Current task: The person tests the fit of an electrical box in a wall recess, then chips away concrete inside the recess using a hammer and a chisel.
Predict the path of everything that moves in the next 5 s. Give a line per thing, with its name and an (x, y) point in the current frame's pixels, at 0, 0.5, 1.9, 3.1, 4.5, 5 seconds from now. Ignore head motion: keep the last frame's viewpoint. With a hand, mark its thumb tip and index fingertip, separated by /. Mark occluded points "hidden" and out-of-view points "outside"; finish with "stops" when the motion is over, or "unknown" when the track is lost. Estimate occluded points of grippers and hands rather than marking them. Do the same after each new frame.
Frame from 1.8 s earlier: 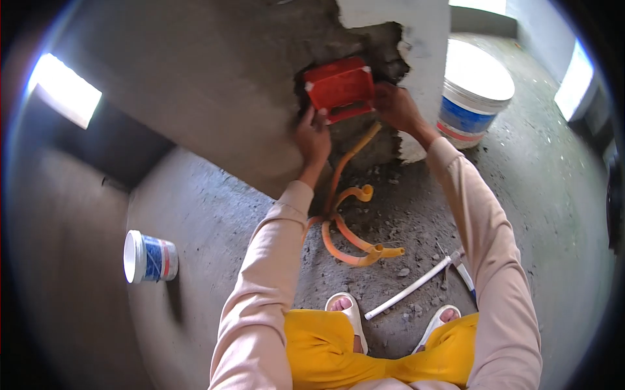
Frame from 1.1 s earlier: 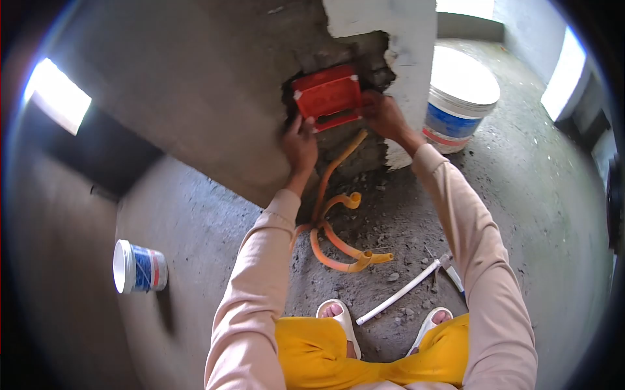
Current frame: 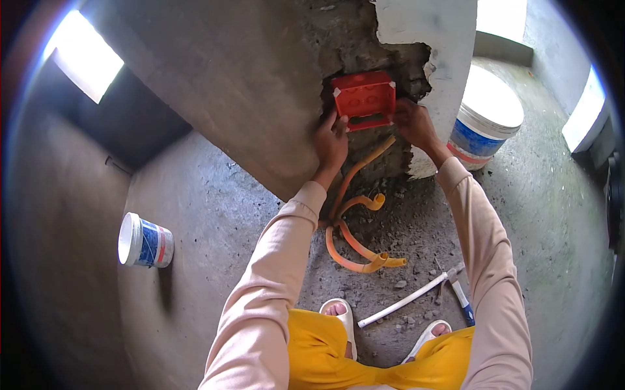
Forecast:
red plastic electrical box: (364, 100) (365, 100) (499, 200) (504, 294) stops
claw hammer with blue and white handle: (461, 295) (461, 295) (461, 295) (467, 257) (387, 173) (398, 177)
chisel with white pipe handle: (403, 301) (403, 301) (403, 301) (414, 226) (410, 198) (422, 201)
left hand: (347, 116)/(339, 103) (347, 115)/(341, 107) (468, 273)/(470, 263) (418, 234)/(410, 230) (423, 210)/(416, 210) (431, 218)/(426, 217)
right hand: (391, 116)/(392, 107) (392, 116)/(392, 106) (514, 207)/(516, 205) (475, 269)/(472, 270) (439, 188)/(438, 179) (445, 186)/(447, 180)

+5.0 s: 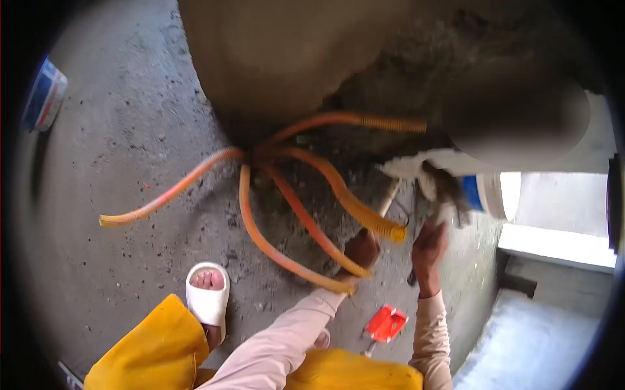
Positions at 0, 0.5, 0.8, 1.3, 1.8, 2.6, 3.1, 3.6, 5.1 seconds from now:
claw hammer with blue and white handle: (439, 214) (452, 233) (459, 231) (468, 237) (485, 255) (454, 227) (461, 234) (455, 219) (461, 226)
chisel with white pipe handle: (383, 208) (382, 200) (379, 195) (376, 223) (412, 205) (404, 205) (406, 197) (397, 200) (391, 195)
left hand: (375, 227)/(369, 221) (379, 218)/(371, 209) (379, 213)/(369, 201) (379, 210)/(380, 213) (402, 229)/(397, 214) (401, 225)/(396, 212) (402, 217)/(395, 209) (396, 218)/(391, 210) (389, 212)/(387, 215)
right hand: (426, 221)/(433, 216) (438, 238)/(440, 229) (435, 226)/(441, 218) (446, 236)/(447, 229) (472, 251)/(472, 238) (454, 231)/(461, 225) (451, 233)/(461, 222) (454, 217)/(461, 211) (450, 224)/(456, 219)

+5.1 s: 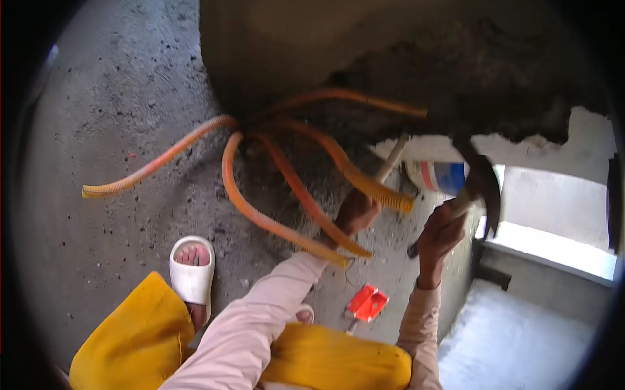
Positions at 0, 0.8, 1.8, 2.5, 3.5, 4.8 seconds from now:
claw hammer with blue and white handle: (463, 201) (423, 213) (505, 261) (511, 207) (482, 154) (475, 125)
chisel with white pipe handle: (384, 173) (387, 177) (407, 313) (333, 105) (347, 96) (402, 85)
left hand: (379, 189)/(376, 192) (384, 196)/(381, 196) (395, 330)/(383, 315) (318, 122)/(312, 109) (337, 107)/(325, 87) (389, 107)/(371, 95)
right hand: (444, 203)/(448, 199) (412, 218)/(419, 218) (490, 269)/(490, 251) (493, 224)/(508, 205) (453, 155)/(463, 141) (464, 147)/(466, 151)

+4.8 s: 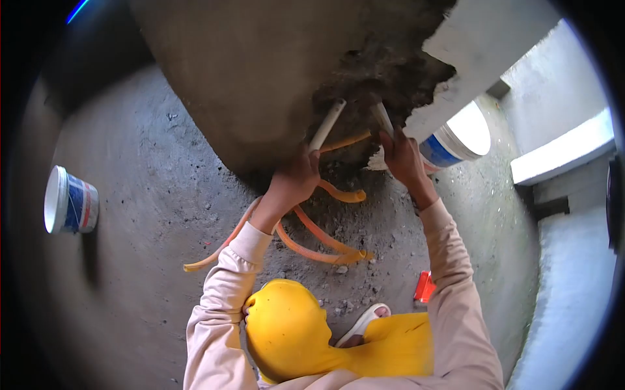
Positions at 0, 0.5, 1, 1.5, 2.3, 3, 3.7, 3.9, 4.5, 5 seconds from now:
claw hammer with blue and white handle: (384, 119) (419, 144) (423, 133) (397, 118) (438, 115) (439, 119) (457, 131) (418, 115) (429, 116) (451, 118)
chisel with white pipe handle: (318, 139) (320, 160) (313, 140) (315, 136) (330, 127) (337, 126) (345, 128) (348, 127) (321, 130) (336, 130)
left hand: (316, 156)/(309, 154) (312, 174)/(305, 176) (306, 150)/(303, 156) (306, 148)/(302, 151) (322, 137)/(313, 141) (332, 138)/(323, 145) (340, 136)/(328, 140) (341, 134)/(329, 140) (314, 137)/(310, 145) (335, 135)/(323, 137)
right hand: (384, 139)/(392, 138) (418, 157)/(416, 160) (417, 150)/(424, 142) (396, 133)/(403, 124) (437, 137)/(445, 136) (434, 134)/(441, 136) (443, 135)/(452, 130) (421, 134)/(430, 138) (430, 133)/(436, 138) (444, 134)/(447, 137)

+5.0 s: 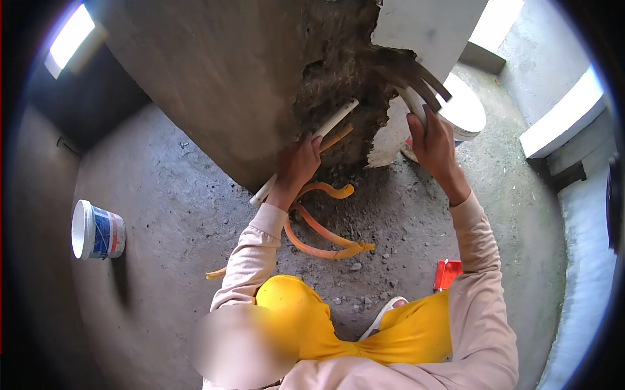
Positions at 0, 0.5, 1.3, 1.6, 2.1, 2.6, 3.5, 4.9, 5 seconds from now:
claw hammer with blue and white handle: (412, 99) (396, 107) (420, 112) (438, 158) (419, 146) (387, 126) (385, 125) (390, 121) (373, 123)
chisel with white pipe handle: (319, 135) (324, 126) (330, 104) (316, 118) (321, 114) (325, 120) (291, 117) stops
left hand: (319, 139)/(310, 143) (324, 131)/(314, 135) (324, 117)/(312, 117) (307, 123)/(296, 128) (316, 118)/(303, 120) (320, 124)/(309, 122) (280, 131)/(274, 125) stops
right hand: (407, 116)/(414, 119) (392, 123)/(401, 122) (417, 126)/(422, 130) (425, 174)/(421, 167) (414, 165)/(416, 157) (384, 152)/(392, 148) (385, 147)/(388, 138) (382, 139)/(390, 136) (372, 137)/(380, 135)

